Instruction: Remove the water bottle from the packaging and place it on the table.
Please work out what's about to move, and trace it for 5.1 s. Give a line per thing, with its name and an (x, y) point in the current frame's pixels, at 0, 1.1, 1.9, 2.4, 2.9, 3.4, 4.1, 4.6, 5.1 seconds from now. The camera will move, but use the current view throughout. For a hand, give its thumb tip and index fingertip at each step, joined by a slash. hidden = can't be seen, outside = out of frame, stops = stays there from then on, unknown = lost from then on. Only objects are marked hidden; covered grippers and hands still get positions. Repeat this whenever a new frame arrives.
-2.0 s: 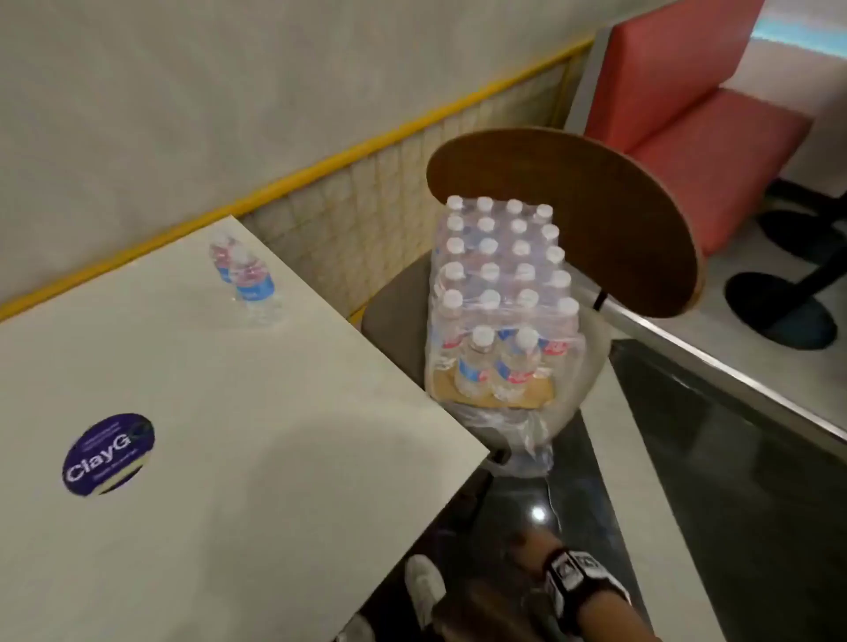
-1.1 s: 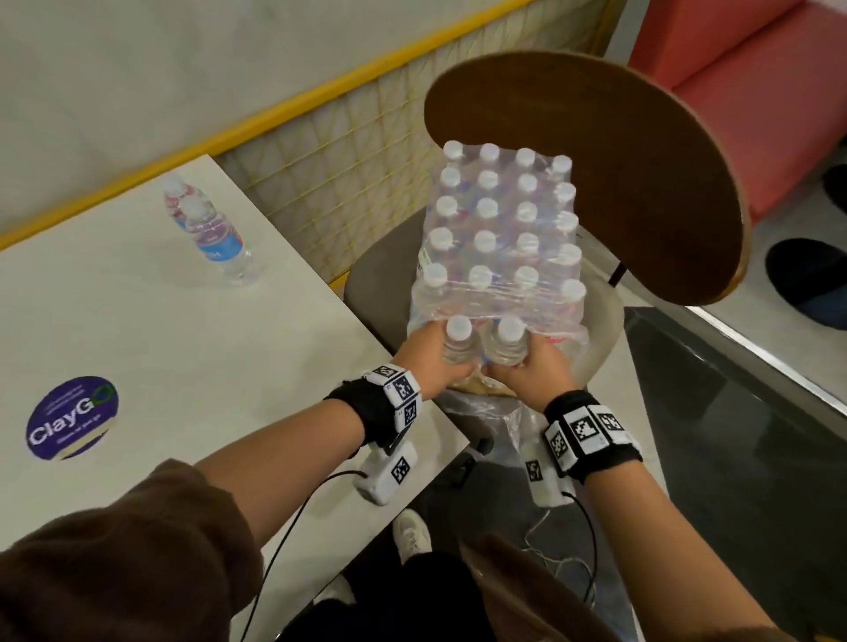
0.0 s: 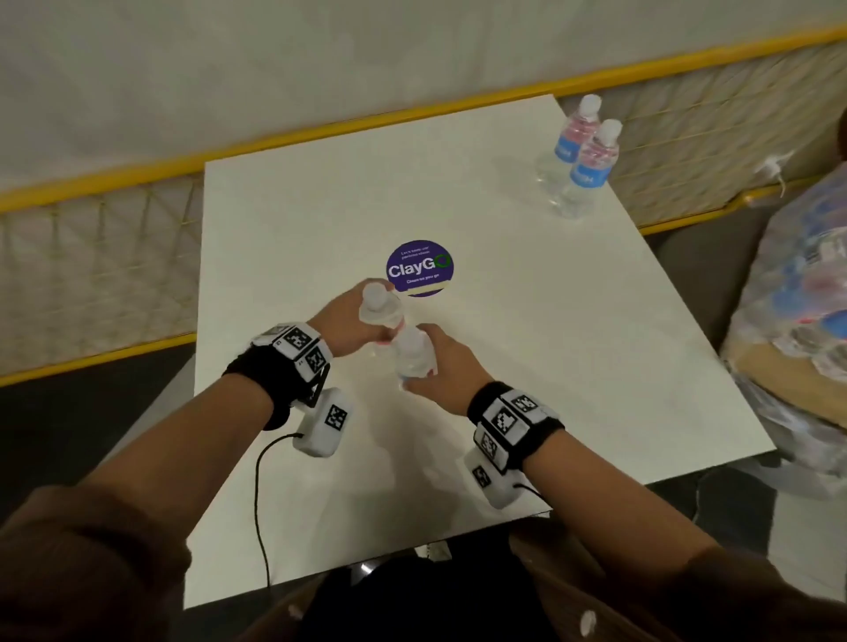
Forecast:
small water bottle: (380, 307) (323, 250) stops
small water bottle: (414, 353) (365, 273) stops
small water bottle: outside outside outside outside (800, 361) (552, 317) (421, 309) (378, 321) (361, 324)
small water bottle: outside outside outside outside outside (641, 351) (479, 309) (414, 290) (396, 294)
left hand: (398, 337)/(398, 304) (613, 354)/(620, 351) outside/(846, 340) outside (837, 378)/(829, 341) (571, 327)/(561, 304) (415, 293)/(438, 284) (381, 291)/(382, 287) (356, 295)/(358, 301)
right hand: (401, 382)/(412, 335) (640, 355)/(640, 346) outside outside outside (637, 346)/(644, 324) (464, 317)/(492, 277) (401, 304)/(425, 261) (403, 319)/(427, 267)

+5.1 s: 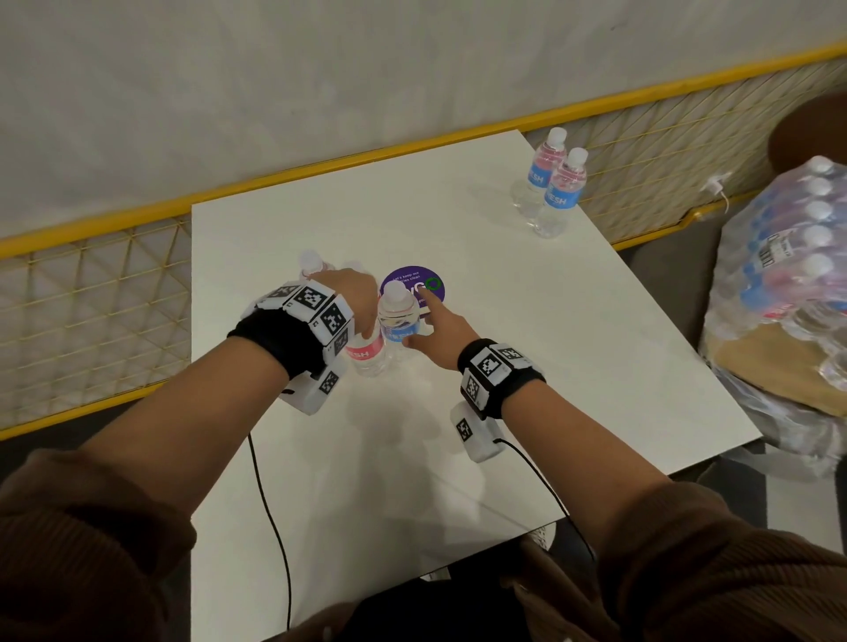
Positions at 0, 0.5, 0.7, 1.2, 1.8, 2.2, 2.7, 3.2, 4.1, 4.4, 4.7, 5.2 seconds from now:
small water bottle: (365, 347) (348, 323) stops
small water bottle: (777, 292) (777, 292) (777, 292) (779, 289) (791, 325) (789, 311) (763, 318) (576, 334) (431, 332) (431, 331) (431, 331) (397, 339)
small water bottle: outside outside outside outside outside outside outside (644, 365) (396, 367) (383, 368) (383, 368) (360, 363)
left hand: (359, 318)/(361, 325) (610, 329)/(617, 317) (730, 341)/(751, 317) (783, 328)/(826, 274) (825, 338)/outside (824, 324)/(829, 288) (812, 315)/(806, 294) (611, 332)/(603, 313) (443, 317)/(437, 305) (420, 295)/(420, 264) (356, 278)/(329, 254) (353, 272)/(338, 270)
right hand: (405, 340)/(423, 289) (607, 357)/(605, 350) (727, 365)/(722, 362) (793, 297)/(790, 287) (810, 328)/(823, 304) outside (845, 349)/outside (637, 389)/(639, 346) (388, 399)/(396, 353) (411, 394)/(431, 370) (400, 384)/(449, 331) (361, 398)/(411, 345)

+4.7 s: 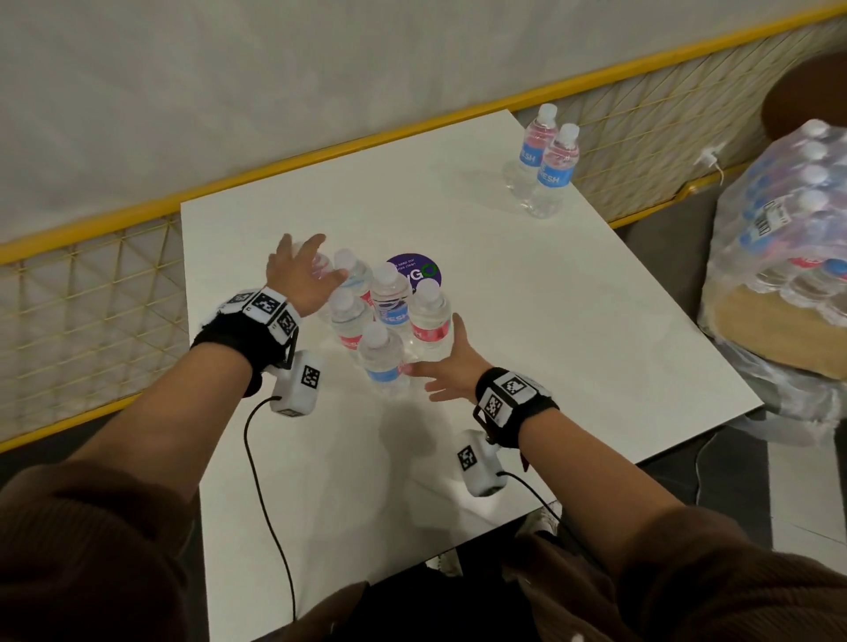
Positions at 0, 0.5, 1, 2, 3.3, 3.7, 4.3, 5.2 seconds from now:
small water bottle: (315, 266) (299, 260) (305, 268) stops
small water bottle: (429, 316) (396, 327) hidden hidden hidden hidden hidden hidden
small water bottle: (383, 355) (360, 352) hidden hidden hidden hidden hidden hidden
small water bottle: hidden hidden hidden outside (840, 260) (745, 266) (457, 316) (427, 327)
small water bottle: hidden hidden hidden outside outside (802, 318) (463, 382) (392, 372)
left hand: (351, 267)/(322, 244) (348, 260)/(333, 260) (483, 268)/(480, 243) (792, 292)/(831, 237) (846, 284)/(825, 270) (778, 233)/(743, 226) (476, 294)/(460, 279) (412, 314)/(449, 316)
right hand: (401, 370)/(448, 316) (363, 387)/(410, 331) (454, 386)/(454, 367) (825, 255)/(807, 262) outside (797, 304)/(794, 283) (460, 388)/(438, 364) (374, 388)/(380, 343)

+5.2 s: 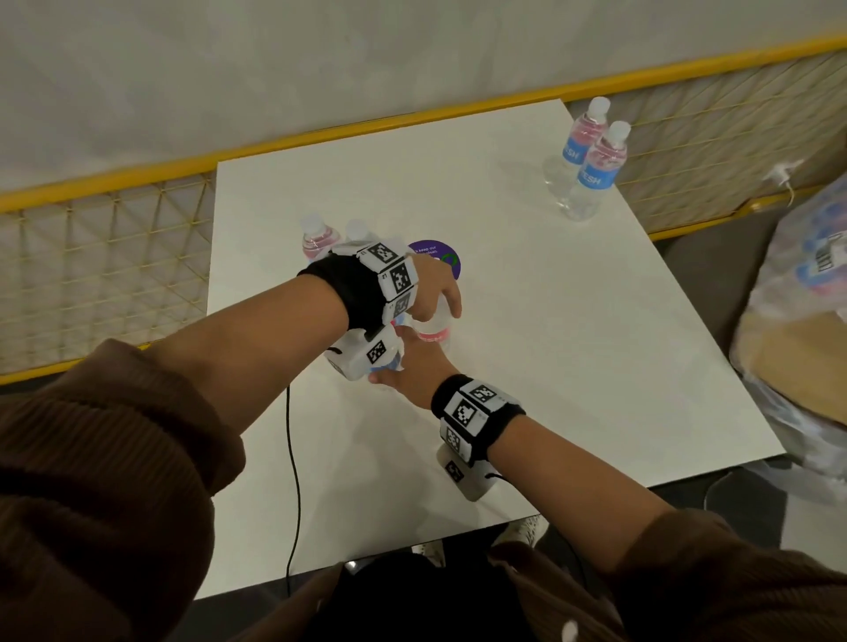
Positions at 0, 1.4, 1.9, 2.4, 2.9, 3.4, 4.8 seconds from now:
small water bottle: hidden outside outside (843, 320) (710, 306) (530, 295) hidden
small water bottle: hidden outside outside outside outside (838, 329) (422, 363)
left hand: (418, 305)/(456, 311) outside outside outside/(845, 305) (733, 300)/(710, 293) (545, 292)/(545, 278) (649, 288)/(642, 270)
right hand: (369, 373)/(384, 328) outside outside/(835, 318) outside outside (820, 343)/outside (578, 353)/(574, 337)

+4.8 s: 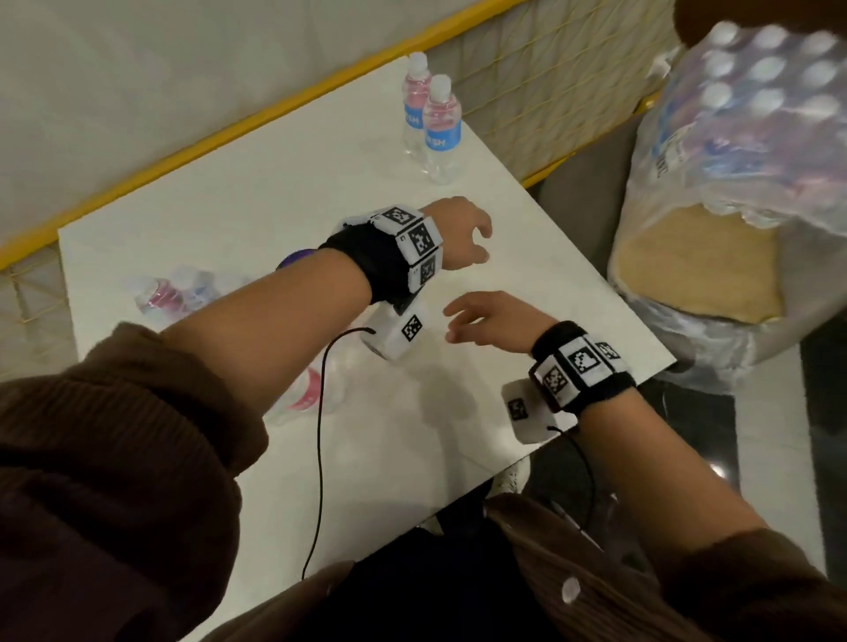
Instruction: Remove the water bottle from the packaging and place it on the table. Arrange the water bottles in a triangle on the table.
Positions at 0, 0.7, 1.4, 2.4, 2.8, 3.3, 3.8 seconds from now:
small water bottle: hidden (819, 133) (814, 136) (647, 234) (623, 228) (425, 282) (374, 283)
small water bottle: hidden (775, 122) (775, 122) (775, 126) (763, 186) (555, 294) (348, 366)
left hand: (490, 251)/(487, 231) (696, 225)/(707, 164) (690, 222)/(695, 167) (672, 250)/(664, 209) (660, 244)/(642, 197) (447, 281)/(433, 264) (341, 257)/(335, 227)
right hand: (443, 337)/(442, 318) (755, 240)/(761, 189) (759, 239)/(757, 211) (754, 202)/(761, 174) (746, 246)/(732, 208) (554, 306)/(550, 270) (344, 392)/(365, 323)

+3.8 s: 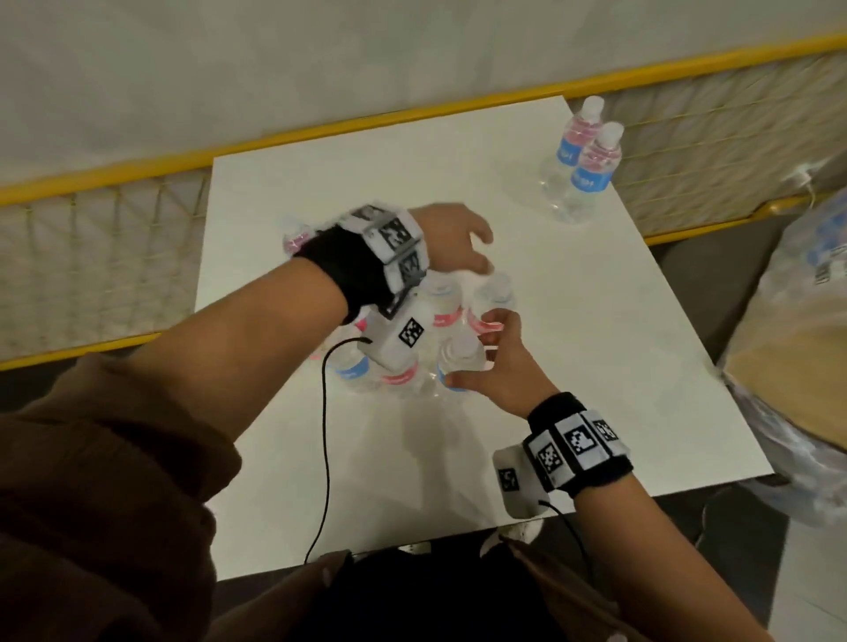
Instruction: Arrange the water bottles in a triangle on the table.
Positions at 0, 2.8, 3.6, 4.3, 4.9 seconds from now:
small water bottle: (349, 359) (295, 302) (279, 282) (255, 229) (242, 217)
small water bottle: (443, 303) (443, 303) (443, 303) (342, 292) (327, 290)
small water bottle: (397, 369) (331, 333) (315, 308) (280, 256) (260, 244)
small water bottle: (491, 304) (491, 304) (491, 304) (491, 304) (479, 289)
small water bottle: (462, 359) (433, 329) (432, 328) (362, 304) (361, 295)
left hand: (494, 258)/(490, 230) (329, 344)/(271, 309) (371, 330)/(282, 295) (313, 298)/(264, 269) (380, 327)/(298, 305)
right hand: (446, 382)/(481, 326) (354, 341)/(359, 347) (423, 368)/(436, 327) (350, 335)/(377, 303) (446, 321)/(479, 291)

